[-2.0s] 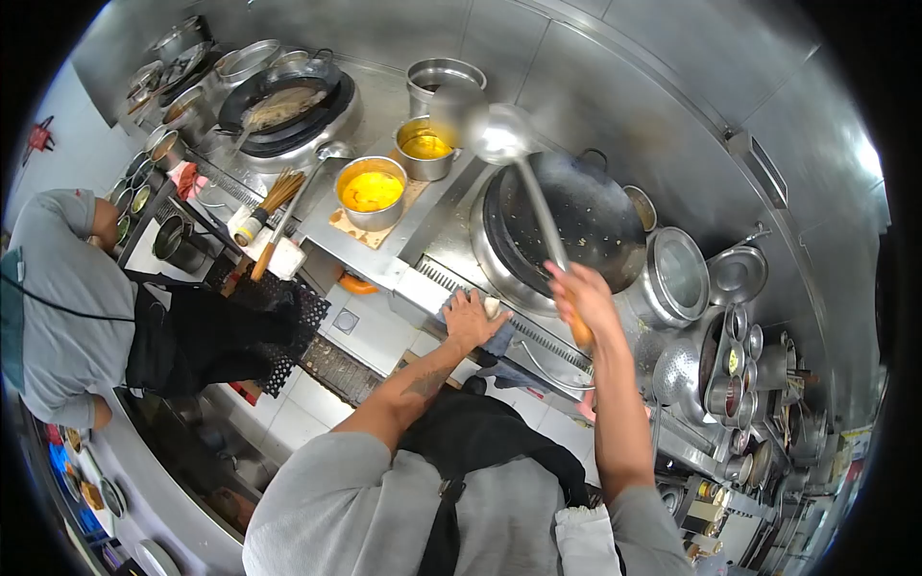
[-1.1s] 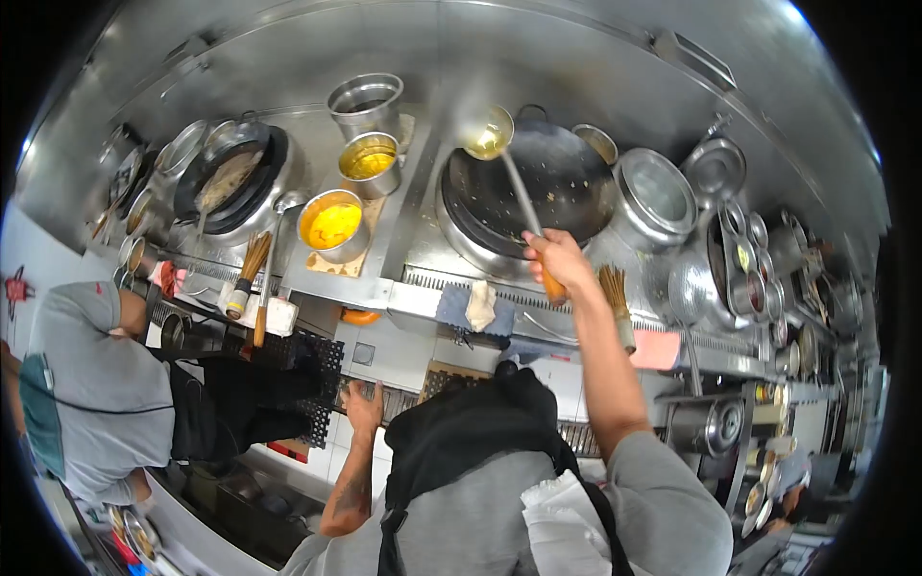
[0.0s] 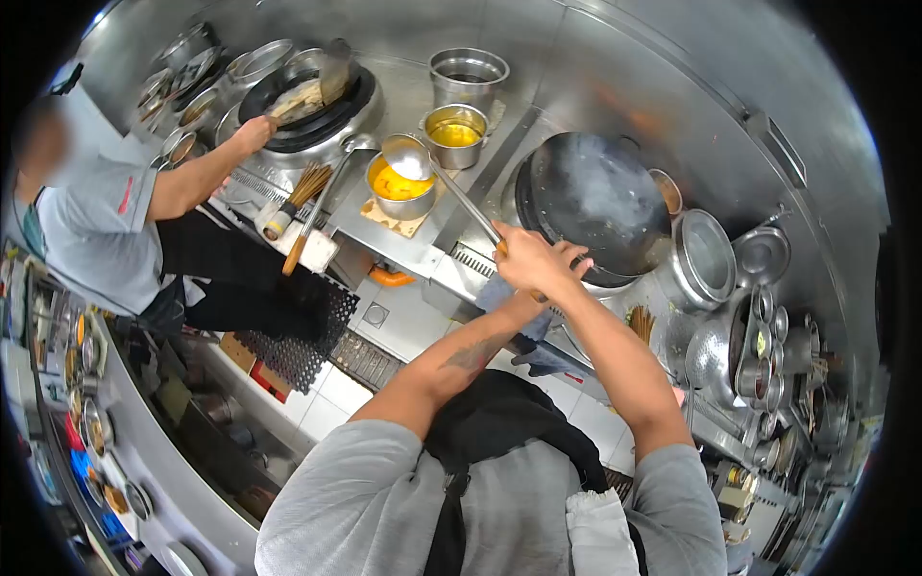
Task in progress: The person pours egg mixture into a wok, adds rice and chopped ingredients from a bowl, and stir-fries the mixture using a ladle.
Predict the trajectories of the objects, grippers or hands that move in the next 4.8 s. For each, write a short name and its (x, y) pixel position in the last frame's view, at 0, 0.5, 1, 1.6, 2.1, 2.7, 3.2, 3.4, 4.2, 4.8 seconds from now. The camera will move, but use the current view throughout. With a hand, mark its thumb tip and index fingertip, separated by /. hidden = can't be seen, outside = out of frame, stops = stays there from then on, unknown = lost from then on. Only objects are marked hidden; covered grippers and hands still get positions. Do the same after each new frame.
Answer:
steel ladle with wooden handle: (464, 204) (467, 211) (472, 202) (566, 182) (656, 255) (634, 266) (632, 289) stops
steel bowl for rice and chopped ingredients: hidden outside outside outside outside outside outside outside outside (220, 553)
left hand: (588, 266)/(582, 252) (507, 311)/(503, 299) (488, 319)/(485, 308) (472, 335)/(468, 324) (446, 351)/(440, 343) (447, 454)/(436, 445) (268, 540)/(275, 532) outside outside outside
right hand: (504, 250)/(502, 221) (499, 218)/(508, 223) (506, 228)/(509, 229) (629, 225)/(586, 220) (672, 284)/(669, 283) (657, 336)/(658, 307) (491, 381)/(486, 359) (441, 450)/(436, 431) (238, 574)/(234, 563) (228, 543)/(226, 539)

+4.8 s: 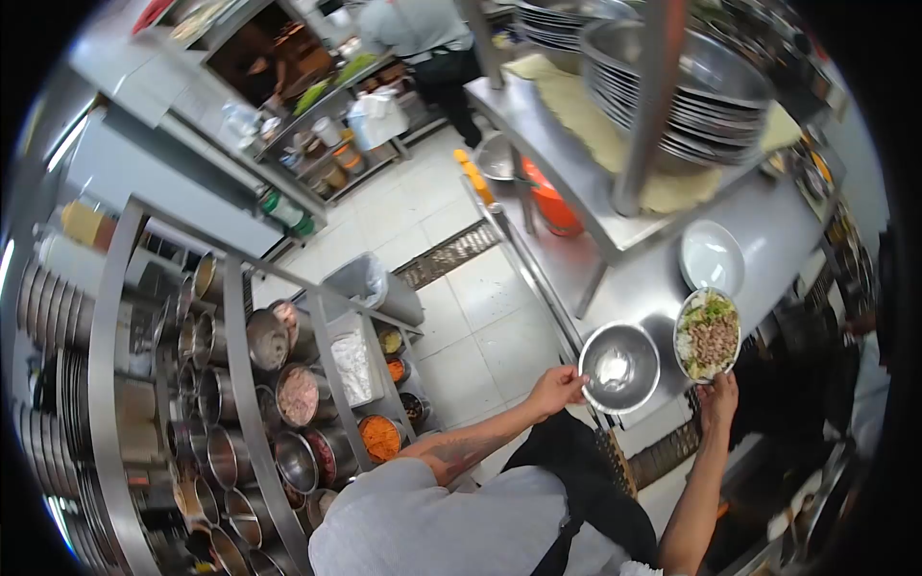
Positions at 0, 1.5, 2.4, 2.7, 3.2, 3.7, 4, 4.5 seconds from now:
steel bowl for rice and chopped ingredients: (707, 336) outside outside outside outside outside outside outside
left hand: (587, 377)/(584, 385) outside outside outside outside outside outside outside
right hand: (717, 370)/(716, 359) outside outside outside outside outside outside outside

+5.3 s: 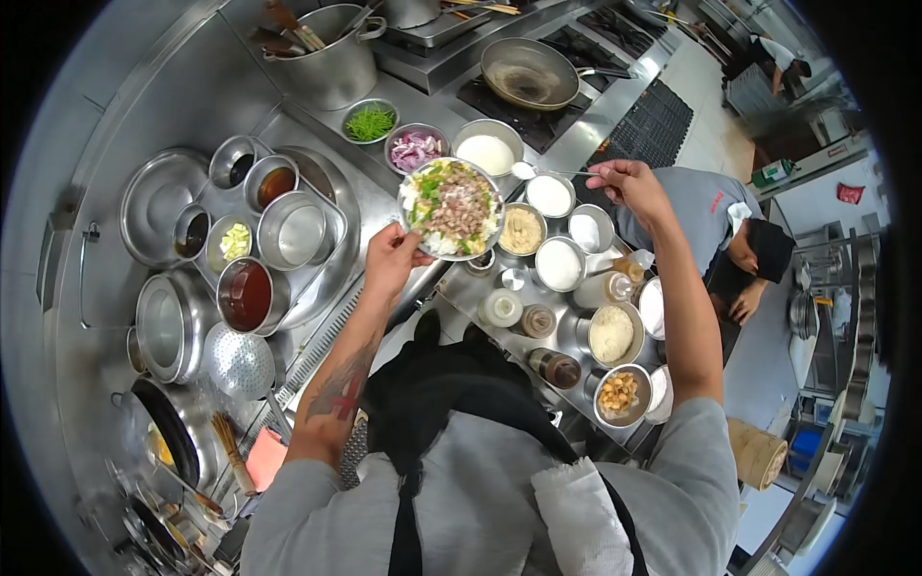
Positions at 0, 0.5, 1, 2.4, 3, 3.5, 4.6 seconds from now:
steel ladle with wooden handle: (182, 481) (182, 481) (182, 481) (164, 485) (169, 504) (157, 482) (147, 527)
steel bowl for rice and chopped ingredients: (451, 209) (427, 209) (416, 220) outside outside (215, 570) outside
long metal spoon: (556, 173) (533, 231) (519, 203) hidden hidden hidden hidden
left hand: (416, 230)/(418, 241) (387, 233)/(390, 238) (384, 241)/(380, 250) outside outside outside outside
right hand: (602, 172)/(592, 170) (558, 224)/(557, 227) (580, 203)/(574, 206) (187, 509)/(181, 494) (183, 525)/(184, 517) (180, 509)/(174, 495) (159, 543)/(160, 542)

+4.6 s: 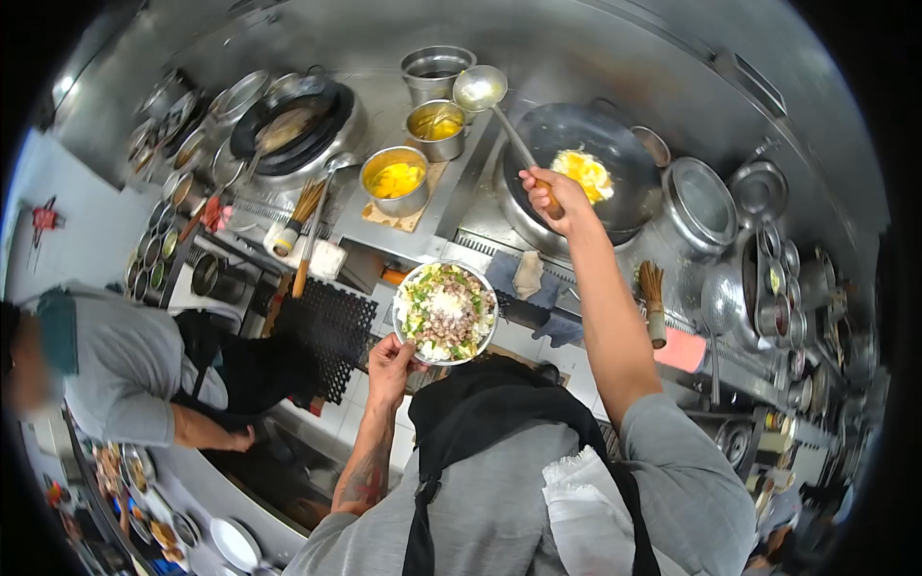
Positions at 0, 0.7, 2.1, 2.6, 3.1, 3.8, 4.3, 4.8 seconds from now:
steel ladle with wooden handle: (517, 144) (661, 236) (692, 192) (666, 184) (646, 195) (684, 183) (707, 175) (656, 249)
steel bowl for rice and chopped ingredients: (445, 312) (557, 290) (568, 154) (570, 143) (571, 129) (591, 119) (573, 122) (386, 330)
left hand: (411, 340)/(413, 348) (496, 308)/(498, 314) (514, 165)/(511, 172) (516, 149)/(513, 154) (522, 125)/(519, 128) (559, 114)/(558, 115) (559, 125)/(548, 121) (360, 361)/(364, 364)
right hand: (532, 175)/(528, 179) (651, 271)/(647, 284) (697, 244)/(699, 234) (655, 233)/(658, 238) (635, 250)/(634, 256) (670, 256)/(672, 259) (697, 268)/(697, 257) (668, 280)/(678, 264)

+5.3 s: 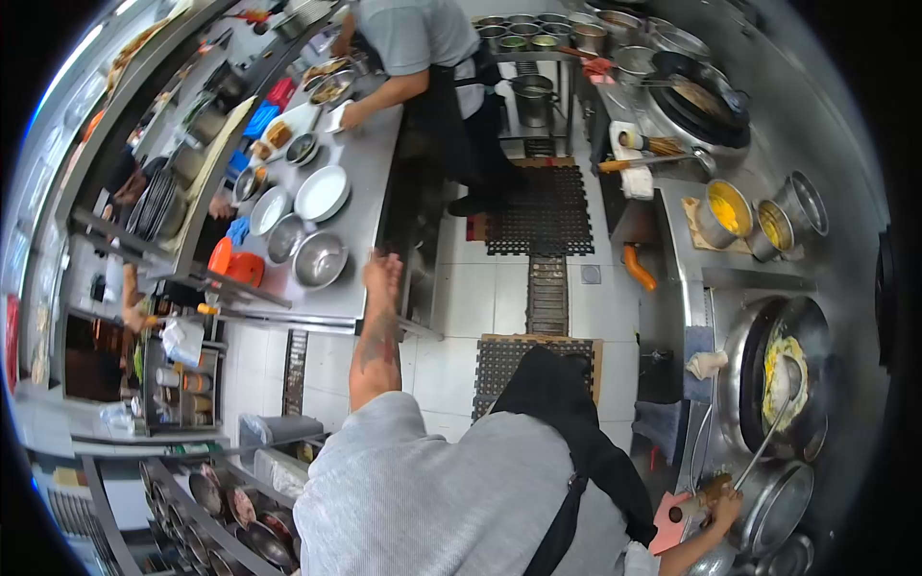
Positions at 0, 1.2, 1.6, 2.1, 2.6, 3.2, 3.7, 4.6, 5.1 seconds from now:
steel ladle with wooden handle: (761, 449) (810, 416) (800, 494) (799, 468) (804, 431) (822, 417) (842, 386) (832, 413) (815, 427)
black wok: (795, 377) (803, 376) (795, 381) (794, 380) (803, 372) (832, 368) (835, 378) (820, 380) (808, 377)
cream cloth: (706, 363) (754, 381) (744, 379) (720, 387) (718, 398) (729, 361) (751, 385) (725, 398) (710, 392)
left hand: (371, 250)/(382, 255) (773, 377)/(769, 390) (758, 379)/(758, 385) (737, 385)/(739, 388) (731, 397)/(729, 402) (752, 362)/(747, 369) (775, 375)/(765, 393) (745, 395)/(743, 398) (730, 392)/(731, 396)
right hand: (726, 483)/(727, 492) (771, 438)/(778, 441) (773, 548)/(798, 521) (769, 514)/(785, 495) (773, 469)/(787, 460) (818, 466)/(818, 455) (875, 375)/(863, 378) (862, 402)/(845, 411) (835, 422)/(817, 431)

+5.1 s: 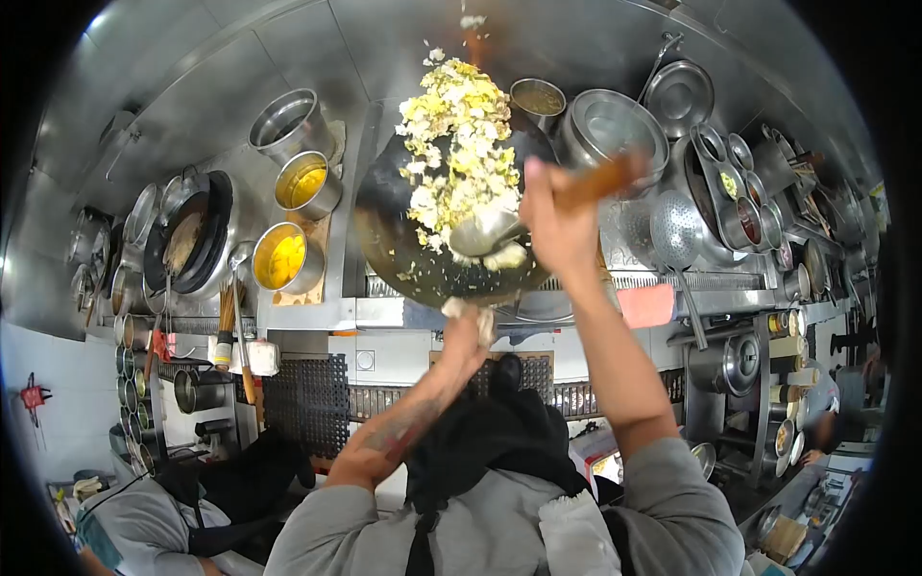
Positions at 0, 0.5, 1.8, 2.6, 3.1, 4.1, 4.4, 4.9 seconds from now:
steel ladle with wooden handle: (530, 216) (539, 188) (522, 97) (472, 93) (468, 134) (515, 148) (508, 101) (493, 93)
black wok: (458, 210) (461, 184) (460, 161) stops
cream cloth: (473, 320) (472, 274) (423, 296) (434, 312) (420, 331) (457, 326) (473, 288) (478, 238)
left hand: (473, 300)/(478, 299) (468, 256)/(472, 256) (431, 282)/(433, 275) (446, 297)/(448, 296) (429, 315)/(434, 312) (458, 329)/(466, 311) (470, 280)/(485, 269) (474, 220)/(485, 222)
right hand: (530, 168)/(537, 207) (528, 125)/(527, 161) (531, 21)/(529, 50) (471, 43)/(477, 68) (469, 64)/(479, 89) (520, 99)/(523, 122) (521, 29)/(522, 44) (496, 23)/(497, 40)

